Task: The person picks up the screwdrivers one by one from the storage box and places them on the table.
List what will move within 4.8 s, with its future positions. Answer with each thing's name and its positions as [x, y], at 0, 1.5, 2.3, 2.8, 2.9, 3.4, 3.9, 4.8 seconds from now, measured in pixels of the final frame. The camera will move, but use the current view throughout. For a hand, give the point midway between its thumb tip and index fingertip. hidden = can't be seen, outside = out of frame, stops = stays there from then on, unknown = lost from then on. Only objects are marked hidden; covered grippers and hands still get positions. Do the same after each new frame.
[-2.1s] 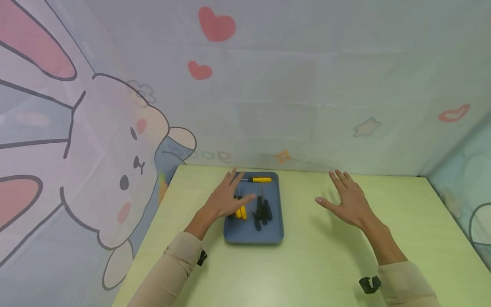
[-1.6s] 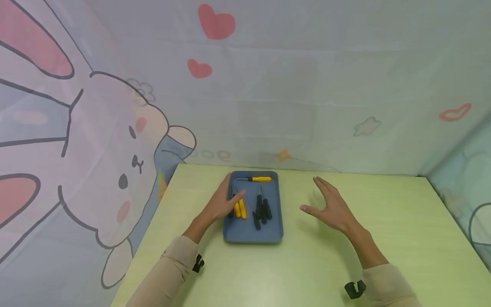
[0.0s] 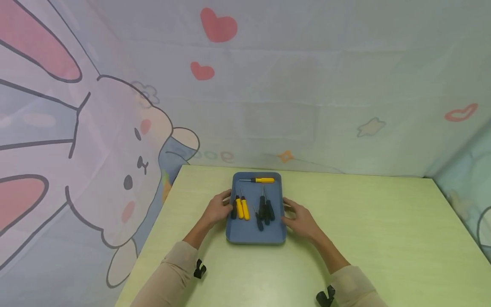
blue plastic storage tray: [256, 208] [279, 213] stops
slim black-handled screwdriver: [270, 208] [270, 208] [270, 208] [270, 208] [270, 208] [282, 210] stops
left hand: [231, 195] [250, 196] stops
right hand: [279, 204] [301, 206] [286, 201] [284, 204] [284, 205] stops

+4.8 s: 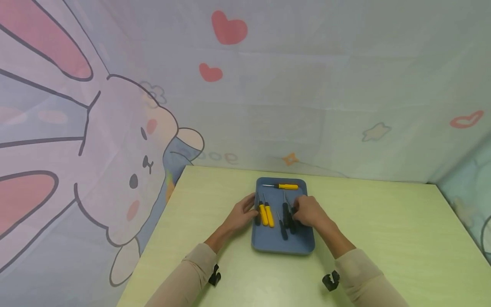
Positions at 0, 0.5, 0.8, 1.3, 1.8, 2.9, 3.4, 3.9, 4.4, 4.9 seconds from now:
slim black-handled screwdriver: [295, 211] [303, 206] [308, 203] [314, 201] [320, 203] [322, 214] [323, 218] [324, 220] stops
right hand: [291, 209] [297, 200] [302, 197] [308, 195] [313, 196] [316, 207] stops

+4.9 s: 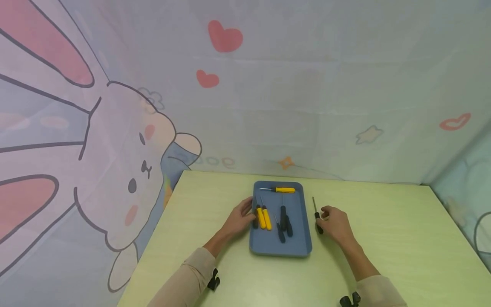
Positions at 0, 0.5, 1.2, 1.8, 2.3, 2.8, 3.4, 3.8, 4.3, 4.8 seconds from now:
right hand: [313, 212] [312, 201] [298, 197] [292, 200] [288, 203] [283, 206] [279, 208] [278, 207] [277, 208] [277, 211]

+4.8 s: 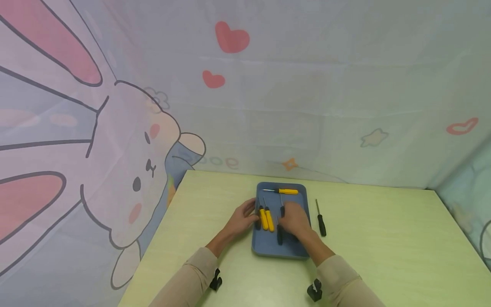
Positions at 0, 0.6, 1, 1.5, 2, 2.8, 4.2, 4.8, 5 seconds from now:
long black-handled screwdriver: [282, 211] [283, 211] [285, 209] [293, 205] [299, 203] [310, 202] [326, 206] [329, 210] [328, 213]
right hand: [279, 213] [281, 209] [284, 206] [290, 201] [295, 200] [306, 199] [320, 203] [324, 207] [324, 209]

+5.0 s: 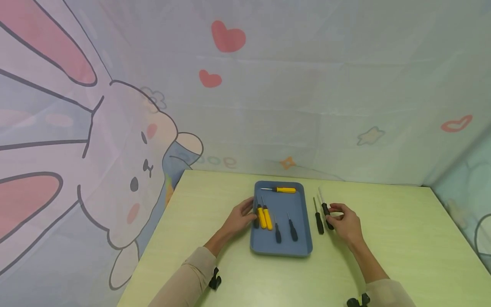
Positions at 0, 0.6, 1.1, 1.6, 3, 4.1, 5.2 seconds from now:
right hand: [322, 207] [323, 211] [323, 212] [323, 213] [314, 201] [298, 205] [290, 211]

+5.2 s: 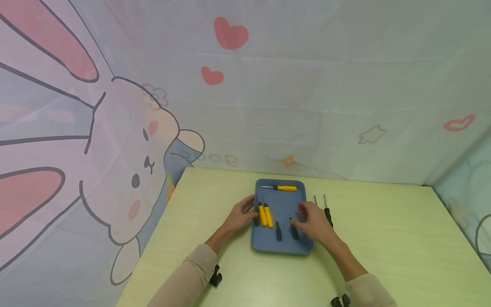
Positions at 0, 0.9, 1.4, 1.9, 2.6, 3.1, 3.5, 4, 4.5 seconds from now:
short black-handled screwdriver: [294, 229] [294, 229] [294, 229] [293, 224] [291, 222] [291, 220] [292, 216] [293, 209] [295, 205]
right hand: [290, 209] [287, 212] [285, 215] [285, 219] [287, 218] [288, 219] [288, 214] [288, 207] [290, 204]

